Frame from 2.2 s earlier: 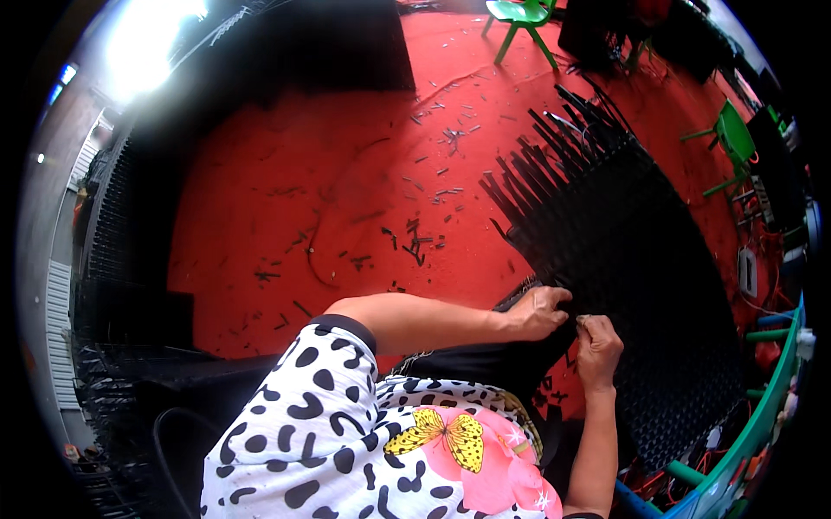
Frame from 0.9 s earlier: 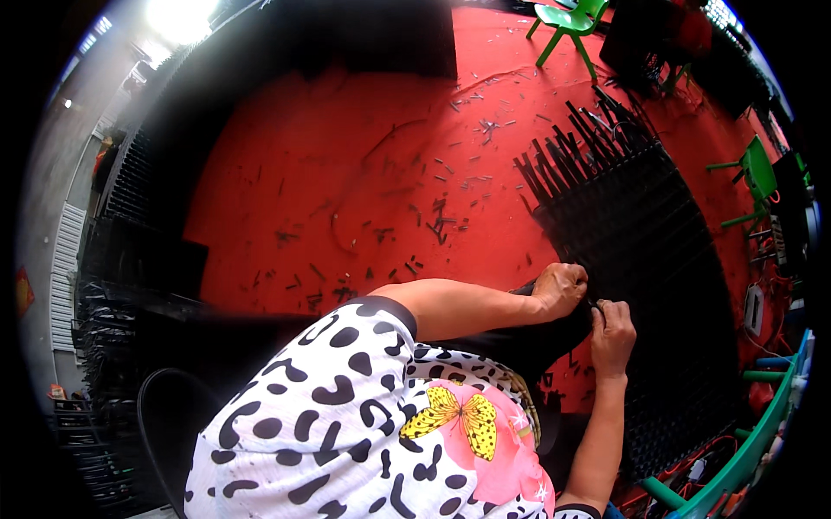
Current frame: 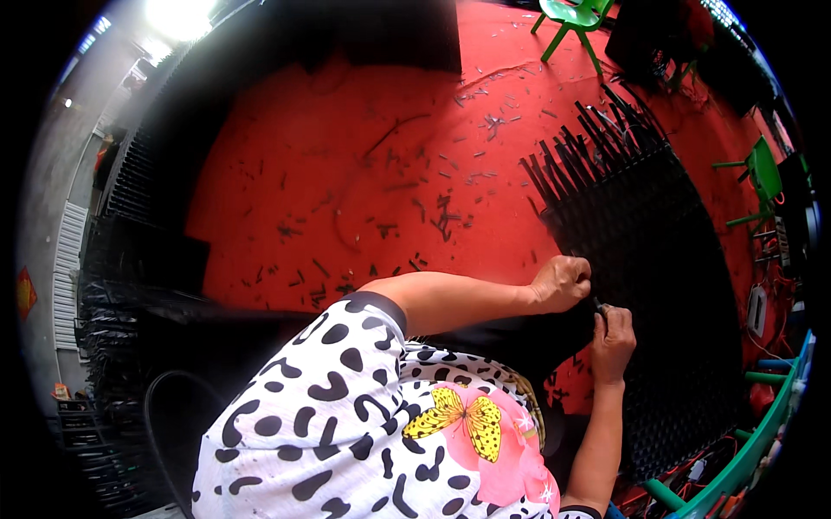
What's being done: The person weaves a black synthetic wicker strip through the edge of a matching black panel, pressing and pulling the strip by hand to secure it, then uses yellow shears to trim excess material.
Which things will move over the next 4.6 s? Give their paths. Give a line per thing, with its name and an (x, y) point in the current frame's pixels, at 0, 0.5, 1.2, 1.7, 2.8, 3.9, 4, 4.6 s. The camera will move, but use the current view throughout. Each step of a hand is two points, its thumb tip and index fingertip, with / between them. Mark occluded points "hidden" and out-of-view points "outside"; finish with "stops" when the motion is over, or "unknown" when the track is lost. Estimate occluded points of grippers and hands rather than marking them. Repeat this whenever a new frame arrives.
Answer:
black wicker strip: (596, 300) (586, 294) (574, 293) (588, 297) (580, 278) (592, 266) (592, 266) (588, 258)
left hand: (585, 280)/(584, 276) (583, 286)/(576, 283) (546, 283)/(550, 272) (544, 272)/(562, 262) (547, 274)/(573, 242) (590, 243)/(584, 240) (589, 242)/(583, 239) (572, 239)/(567, 237)
right hand: (601, 311)/(605, 305) (588, 302)/(591, 289) (585, 304)/(588, 311) (602, 309)/(608, 303) (595, 287)/(598, 290) (610, 265)/(612, 264) (610, 264)/(612, 264) (607, 270)/(612, 257)

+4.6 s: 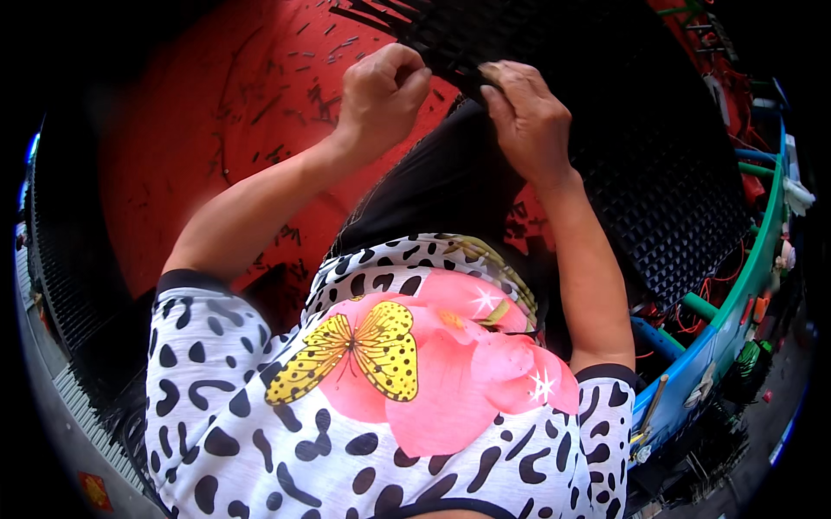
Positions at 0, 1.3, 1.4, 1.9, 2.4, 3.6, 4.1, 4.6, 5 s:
black wicker strip: (457, 80) (452, 65) (447, 63) (444, 59) (436, 54) (414, 68) (653, 302) (708, 361) (687, 328)
left hand: (425, 68)/(419, 69) (414, 47)/(425, 32) (415, 47)/(426, 36) (431, 43)/(421, 40) (430, 48)/(425, 42) (367, 35)/(368, 38) (340, 13)/(334, 25) (299, 7)/(292, 20) outside
right hand: (488, 84)/(487, 68) (469, 60)/(466, 51) (461, 63)/(465, 63) (455, 64)/(462, 71) (453, 67)/(451, 65) (504, 129)/(514, 107) (650, 307)/(659, 298) (753, 378)/(760, 377) (692, 322)/(714, 301)

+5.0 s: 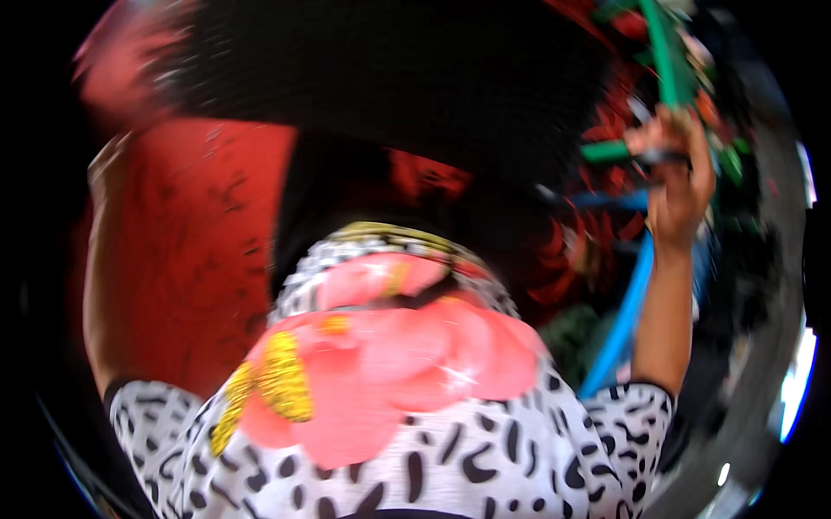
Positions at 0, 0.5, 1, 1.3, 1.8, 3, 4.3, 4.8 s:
black woven wicker panel: (390, 71) (390, 71) (379, 51) (390, 61) (403, 70) (423, 116) stops
black wicker strip: (656, 158) (554, 207) (162, 108) (137, 126) (179, 136) (572, 221) (576, 206) (575, 196)
left hand: (131, 116)/(137, 123) (140, 106)/(142, 108) (138, 106)/(136, 112) (76, 142)/(77, 152) (135, 139)/(165, 148) (160, 122)/(165, 121) (85, 185)/(91, 184) (76, 191)/(83, 186)
right hand: (655, 148)/(661, 114) (585, 199)/(574, 174) (582, 111)/(581, 99) (590, 119)/(588, 106) (600, 136)/(599, 125) (606, 227)/(600, 176) (586, 205)/(596, 204) (573, 193)/(577, 196)

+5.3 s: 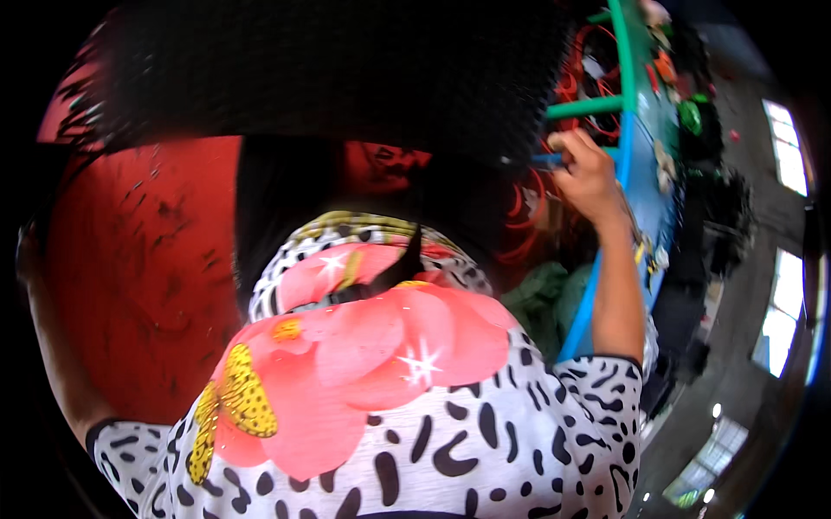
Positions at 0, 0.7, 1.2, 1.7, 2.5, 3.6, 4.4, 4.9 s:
black woven wicker panel: (331, 67) (357, 68) (356, 91) (366, 92) (347, 19) (309, 31) (333, 47) (368, 34)
black wicker strip: (535, 160) (125, 228) (166, 234) (128, 238) (97, 148) (69, 176) (94, 162) (116, 143)
right hand: (569, 171)/(560, 149) (580, 104)/(590, 105) (575, 109)/(583, 109) (607, 122)/(589, 119) (577, 121)/(567, 108) (572, 128)/(554, 109) (584, 105)/(568, 109) (618, 112)/(582, 100)

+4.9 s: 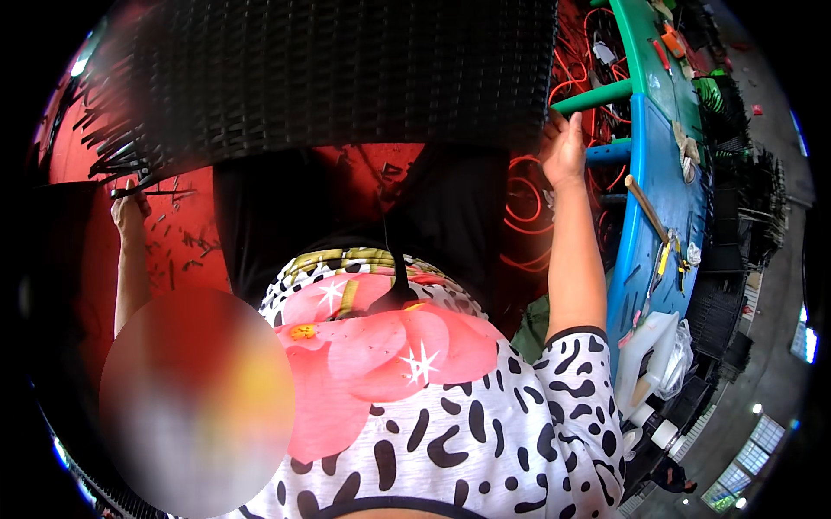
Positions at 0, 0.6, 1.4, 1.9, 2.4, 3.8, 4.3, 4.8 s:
black woven wicker panel: (338, 75) (320, 40) (396, 39) (337, 54) stops
black wicker strip: (143, 192) (123, 178) (178, 160) (134, 214) (131, 211) (129, 240) (129, 240) (112, 252)
yellow-handled shears: (662, 261) (662, 261) (662, 261) (662, 261) (662, 261) (302, 239) (254, 211) (219, 230)
left hand: (131, 179)/(135, 182) (138, 158)/(148, 171) (168, 166)/(175, 168) (116, 214)/(120, 217) (116, 215)/(119, 212) (199, 341)/(197, 329) (144, 263)/(164, 258) (117, 237)/(121, 232)
right hand: (580, 110)/(545, 103) (568, 95)/(569, 96) (603, 114)/(604, 111) (562, 180)/(568, 170) (654, 261)/(663, 255) (252, 381)/(212, 303) (166, 354)/(187, 300) (148, 312)/(178, 307)

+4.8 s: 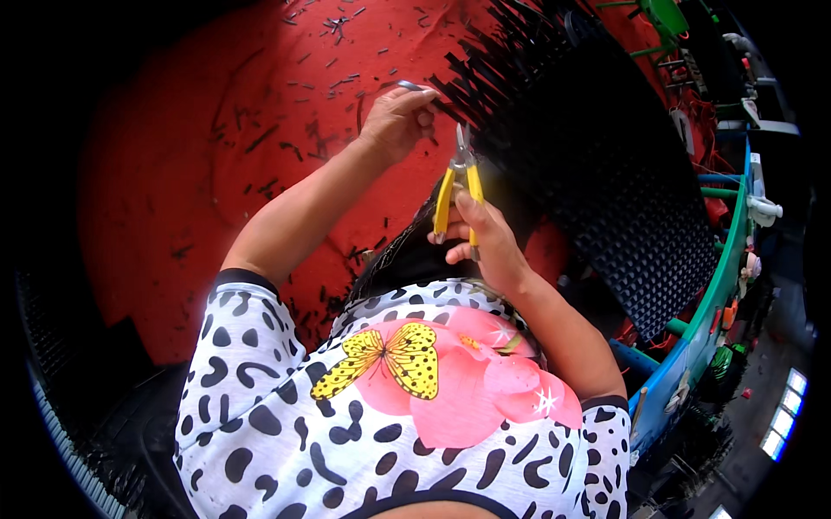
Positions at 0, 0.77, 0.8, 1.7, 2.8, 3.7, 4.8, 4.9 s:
black wicker strip: (413, 87) (387, 78) (387, 79) (388, 88) (351, 85) (444, 174) hidden hidden
yellow-handled shears: (461, 175) (417, 160) (419, 158) (421, 156) (413, 166) (653, 403) (610, 435) (610, 435)
left hand: (429, 86)/(434, 88) (430, 84)/(427, 97) (430, 84)/(425, 98) (427, 93)/(422, 108) (374, 84)/(372, 97) (453, 214)/(449, 217) (494, 326)/(494, 309) (491, 270)/(483, 259)
right hand: (452, 179)/(432, 195) (404, 158)/(397, 172) (407, 155)/(398, 169) (411, 145)/(396, 160) (404, 158)/(398, 180) (656, 393)/(657, 391) (589, 289)/(593, 253) (623, 300)/(630, 271)

